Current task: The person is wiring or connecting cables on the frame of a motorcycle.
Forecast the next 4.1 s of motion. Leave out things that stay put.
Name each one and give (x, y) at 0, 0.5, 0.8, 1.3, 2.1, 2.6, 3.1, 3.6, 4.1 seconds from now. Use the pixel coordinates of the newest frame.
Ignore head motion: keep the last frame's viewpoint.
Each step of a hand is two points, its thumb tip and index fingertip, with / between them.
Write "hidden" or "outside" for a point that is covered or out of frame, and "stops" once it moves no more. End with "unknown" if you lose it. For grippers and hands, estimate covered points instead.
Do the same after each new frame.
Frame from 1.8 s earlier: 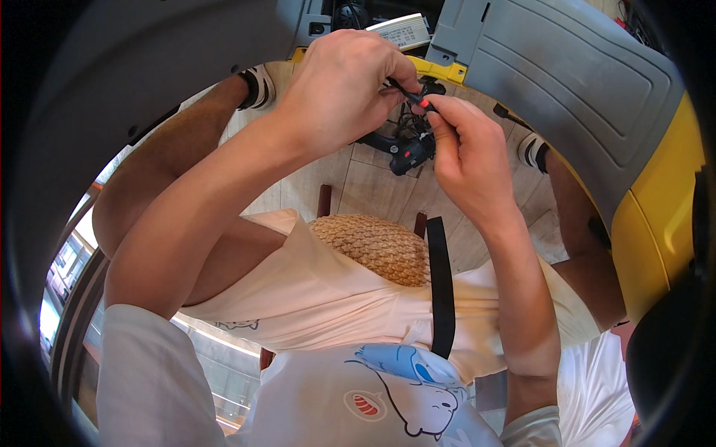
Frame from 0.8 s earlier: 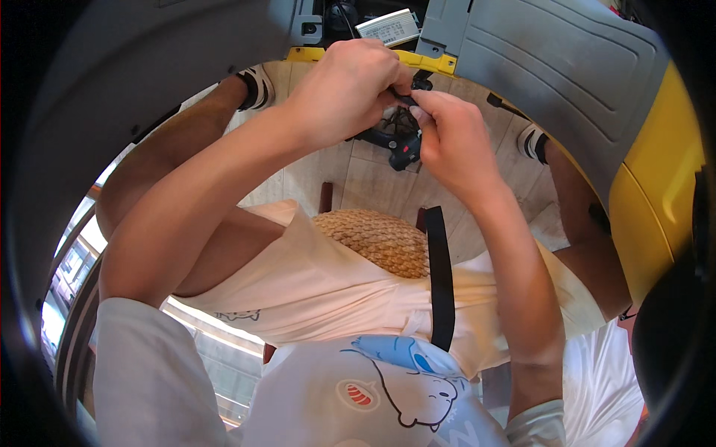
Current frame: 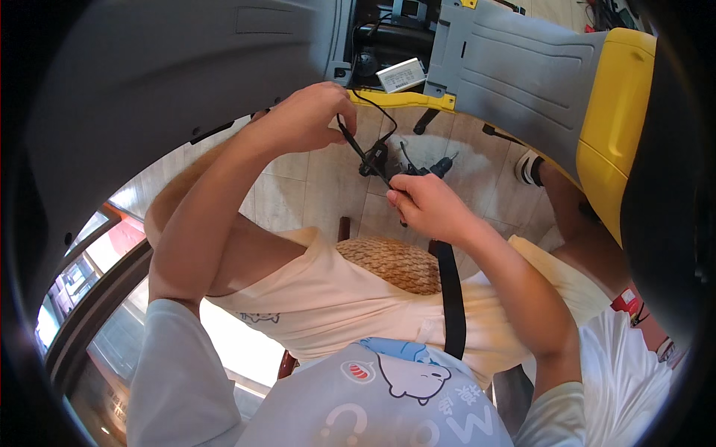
black controller box with attached cables: hidden (401, 174) (409, 179) (431, 185) (419, 287) (420, 260) (417, 264) (414, 265) (424, 215)
black cable with red-tipped connector: (347, 134) (393, 92) (410, 94) (464, 73) (395, 71) (398, 49) (399, 50) (402, 47) (419, 67)
left hand: (338, 136)/(346, 128) (373, 182)/(399, 151) (357, 138)/(363, 126) (408, 171)/(425, 162) (432, 245)/(421, 250) (421, 247)/(420, 247) (414, 257)/(414, 254) (415, 229)/(407, 244) (404, 160)/(413, 182)
right hand: (392, 194)/(400, 200) (437, 154)/(431, 177) (448, 154)/(441, 178) (480, 130)/(469, 139) (416, 61)/(409, 69) (384, 22)/(378, 31) (385, 22)/(379, 31) (383, 25)/(378, 36) (451, 102)/(440, 120)

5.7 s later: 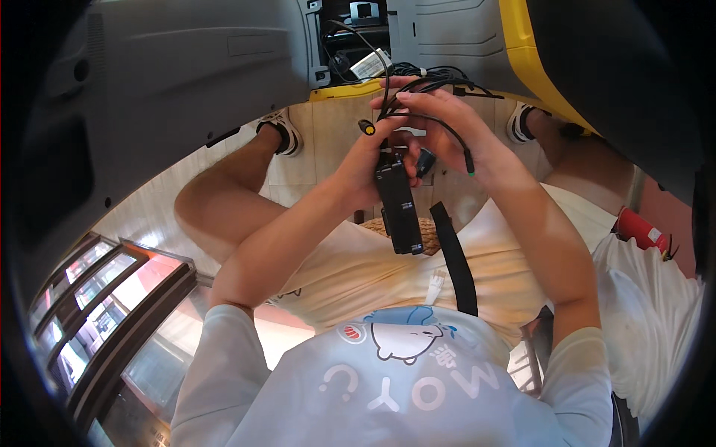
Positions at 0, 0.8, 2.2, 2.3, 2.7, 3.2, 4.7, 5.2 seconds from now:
black controller box with attached cables: (399, 207) (383, 217) (393, 238) (392, 237) (394, 193) (413, 120) (400, 86) (405, 88)
left hand: (399, 113)/(410, 151) (413, 123)/(421, 172) (444, 147)/(445, 204) (443, 146)/(445, 203) (427, 124)/(418, 164) (374, 133)/(370, 118) (351, 6)/(362, 8) (361, 12)/(370, 14)
right hand: (408, 93)/(389, 83) (440, 123)/(402, 69) (435, 88)/(406, 83) (437, 88)/(406, 81) (443, 70)/(433, 65) (445, 102)/(435, 127) (387, 20)/(390, 26) (380, 23)/(380, 24)

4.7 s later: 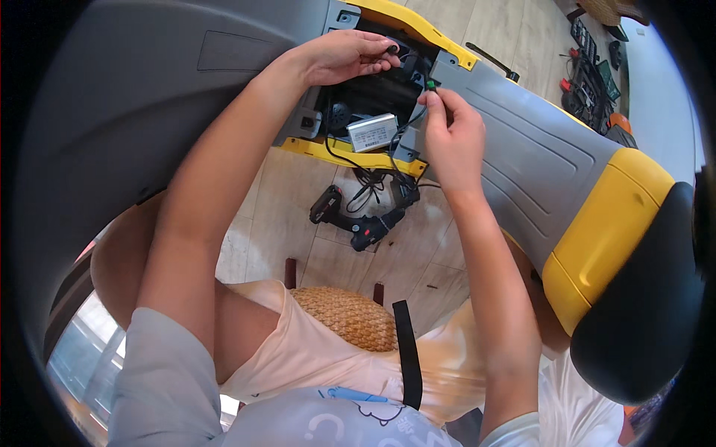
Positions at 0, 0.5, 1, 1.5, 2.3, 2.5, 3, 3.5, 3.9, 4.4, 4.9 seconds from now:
black cable with round socket connector: (393, 49) (397, 66) (395, 69) (398, 69) (394, 73) (393, 75) (396, 76) stops
left hand: (389, 42)/(399, 51) (397, 57)/(405, 65) (401, 59)/(406, 69) (402, 57)/(403, 69) (404, 60)/(396, 70) (404, 60)/(396, 71) (401, 62)/(395, 72) stops
right hand: (431, 98)/(427, 104) (411, 84)/(410, 84) (410, 86)/(410, 87) (413, 84)/(413, 83) (409, 87)/(409, 88) (407, 88)/(407, 90) (405, 90)/(407, 99) stops

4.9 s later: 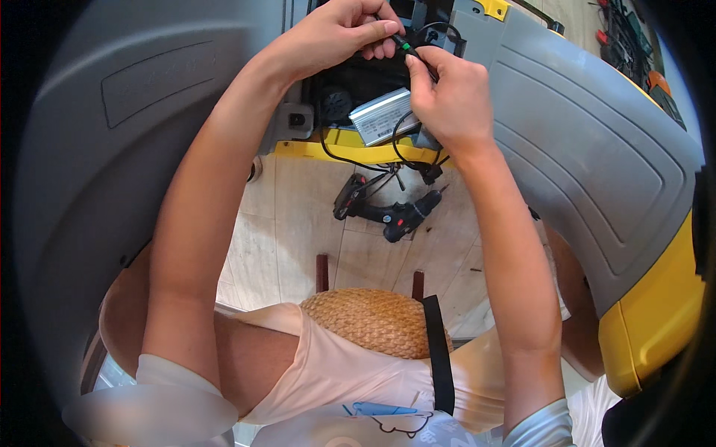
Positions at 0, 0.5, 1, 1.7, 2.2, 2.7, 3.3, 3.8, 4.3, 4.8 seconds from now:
black controller box with attached cables: (430, 173) (428, 172) (430, 173) (428, 173) (430, 173) (419, 175) (405, 178) (405, 178) (405, 178) (399, 176)
black cable with round socket connector: (397, 39) (398, 40) (399, 38) (396, 40) (400, 42) (381, 60) (368, 72) stops
left hand: (399, 23)/(399, 34) (399, 22)/(399, 33) (402, 21)/(401, 33) (399, 30)/(396, 38) (404, 30)/(399, 39) (345, 65)/(353, 49) (320, 281)/(329, 253) (345, 272)/(352, 245) (358, 300)/(357, 277) (364, 316)/(373, 294)
right hand: (412, 59)/(415, 63) (412, 59)/(415, 63) (413, 60)/(416, 64) (411, 61)/(414, 66) (412, 61)/(414, 62) (395, 140)/(403, 102) (403, 268)/(396, 252) (419, 272)/(429, 246) (400, 189)/(426, 162) (387, 169)/(390, 151)

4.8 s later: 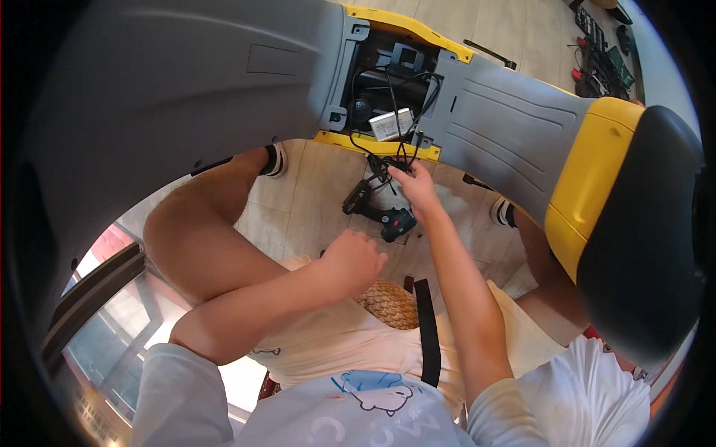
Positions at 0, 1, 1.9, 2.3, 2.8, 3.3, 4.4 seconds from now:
black controller box with attached cables: (397, 171) (363, 180) (379, 166) stops
left hand: (362, 276)/(371, 260) (374, 270)/(376, 262) (381, 279)/(389, 263) (377, 281)/(388, 266) (382, 280)/(390, 269) stops
right hand: (389, 167)/(392, 156) (347, 180)/(360, 151) (396, 43)/(427, 60) (407, 37)/(429, 57) (394, 36)/(408, 36) (404, 33)/(417, 49) (405, 30)/(432, 55)

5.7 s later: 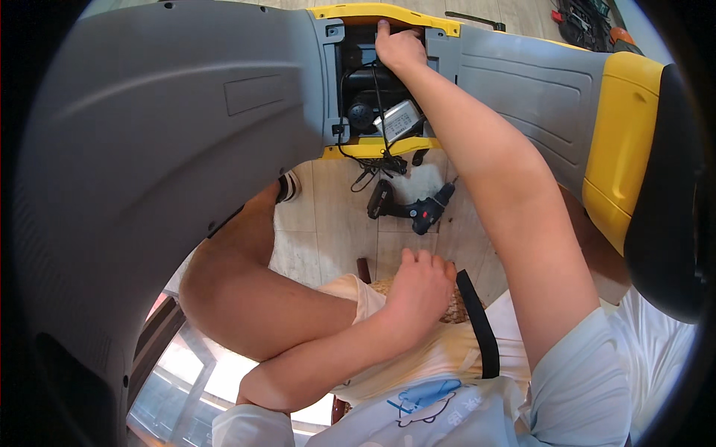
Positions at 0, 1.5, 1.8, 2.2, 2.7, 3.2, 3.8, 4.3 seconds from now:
black controller box with attached cables: (394, 164) (394, 164) (394, 164) (394, 164) (394, 164) (404, 180) (477, 247) (480, 235)
left hand: (434, 288)/(439, 269) (422, 286)/(426, 269) (417, 275)/(418, 258) (414, 270)/(413, 254) (412, 276)/(409, 262) (407, 267)/(403, 252) (408, 238)/(393, 223) (428, 188)/(438, 146)
right hand: (380, 21)/(418, 31) (432, 196)/(435, 182) (453, 212)/(452, 208) (458, 202)/(459, 199) (426, 183)/(437, 165) (404, 186)/(411, 169) (467, 221)/(460, 208) (481, 222)/(461, 207)

